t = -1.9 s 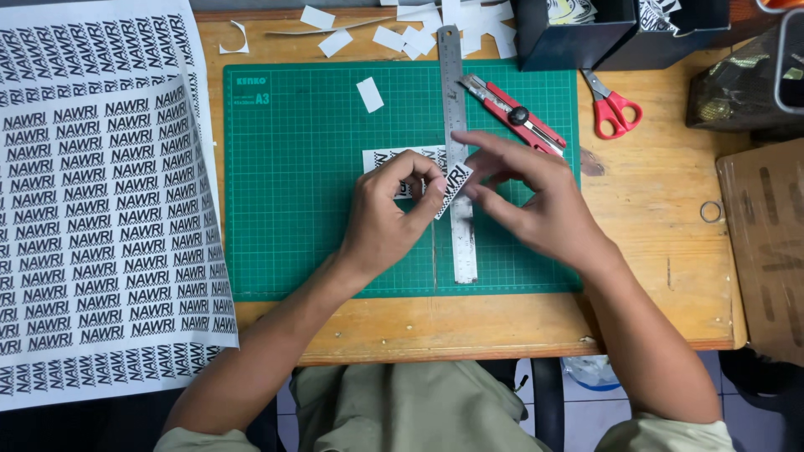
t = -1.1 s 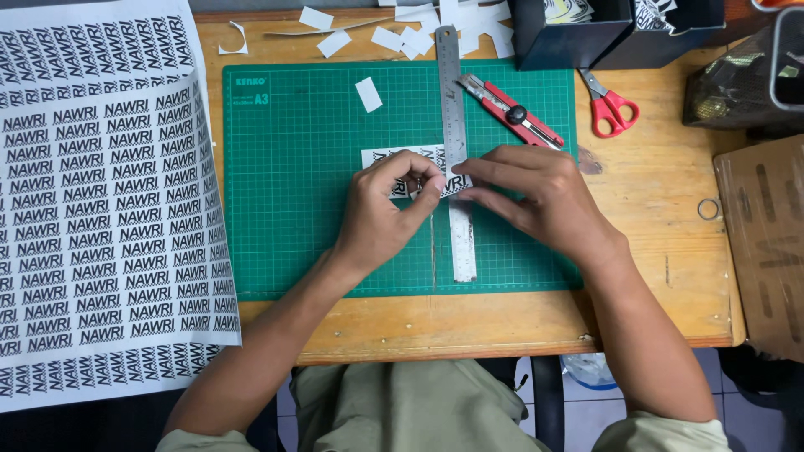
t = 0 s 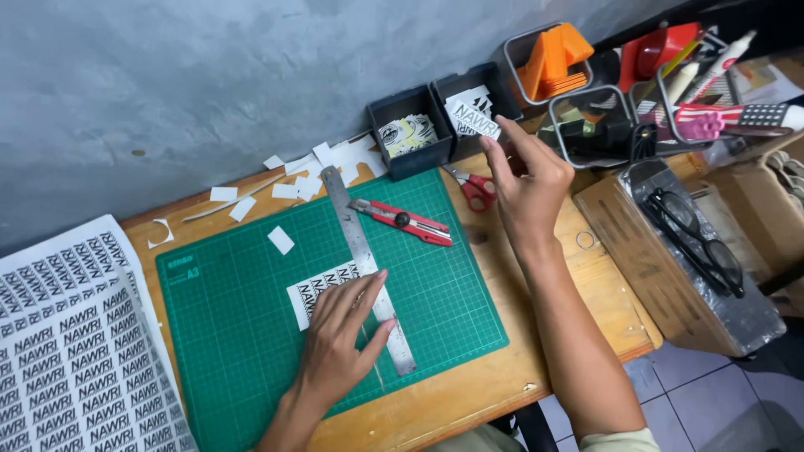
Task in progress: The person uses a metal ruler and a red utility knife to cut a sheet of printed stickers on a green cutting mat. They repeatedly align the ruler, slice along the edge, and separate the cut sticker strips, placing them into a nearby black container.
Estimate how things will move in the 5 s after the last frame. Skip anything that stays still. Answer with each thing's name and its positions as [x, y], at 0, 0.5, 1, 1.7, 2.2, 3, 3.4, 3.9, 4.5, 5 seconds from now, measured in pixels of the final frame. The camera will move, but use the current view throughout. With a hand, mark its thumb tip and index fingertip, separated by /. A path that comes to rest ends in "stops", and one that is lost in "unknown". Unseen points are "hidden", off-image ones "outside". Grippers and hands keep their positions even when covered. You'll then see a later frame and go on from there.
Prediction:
small cut NAWRI sticker: [475, 121] [460, 99] [460, 99] [460, 99] [460, 99] [460, 99] [460, 99] hidden hidden hidden
strip of printed NAWRI stickers: [324, 293] [324, 293] [324, 293] [327, 292] [341, 283] [353, 279] stops
red utility knife: [401, 220] [401, 220] [401, 233] [397, 223] [398, 225] [387, 234] [388, 236] [388, 236] [388, 235] [394, 208]
left hand: [393, 317]/[385, 274] [395, 319]/[395, 273] [381, 319]/[375, 278] [382, 321]/[340, 269] [380, 323]/[338, 268] [384, 314]/[361, 265] stops
right hand: [483, 137]/[498, 118] [450, 169]/[455, 136] [416, 257]/[413, 234] [413, 246]/[405, 225] [410, 246]/[403, 226] [396, 256]/[397, 232] [396, 257]/[398, 233] [396, 257]/[397, 233] [396, 257]/[398, 233] [388, 231]/[391, 216]

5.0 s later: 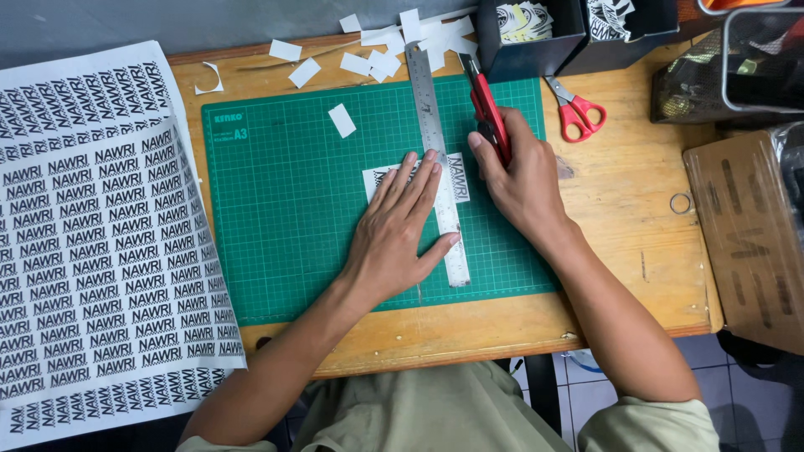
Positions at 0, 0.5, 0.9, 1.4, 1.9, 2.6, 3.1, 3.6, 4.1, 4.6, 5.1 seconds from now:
red utility knife: [487, 113] [490, 121] [488, 120] [488, 120] [488, 119] [488, 120] [488, 121] [487, 119] [488, 120] [489, 122] [491, 131]
right hand: [475, 137]/[482, 122] [481, 138]/[476, 106] [479, 138]/[475, 109] [477, 138]/[475, 109] [477, 138]/[474, 108] [478, 138]/[475, 107] [477, 139]/[474, 108] [477, 140]/[474, 107] [478, 139]/[476, 106] [478, 140]/[476, 106] [480, 141]/[482, 94]

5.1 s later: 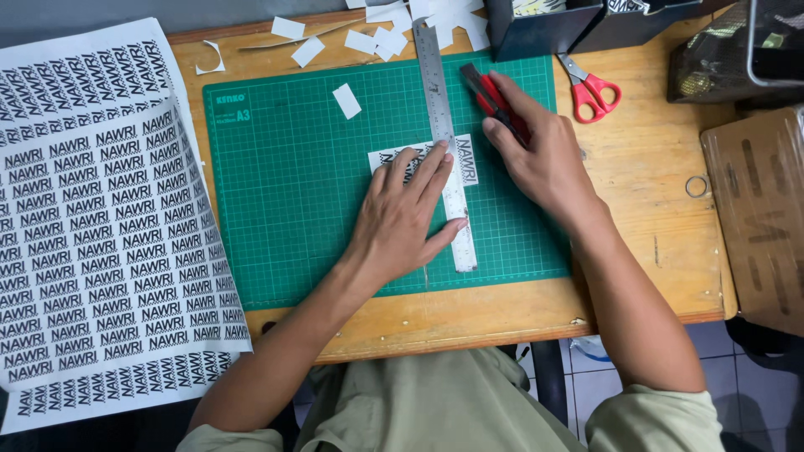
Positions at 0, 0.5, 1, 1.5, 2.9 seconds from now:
red utility knife: [500, 110] [480, 173] [467, 183] [471, 218] [485, 209]
right hand: [489, 121]/[491, 72] [476, 191]/[473, 143] [470, 200]/[464, 149] [471, 239]/[467, 186] [477, 218]/[465, 177]

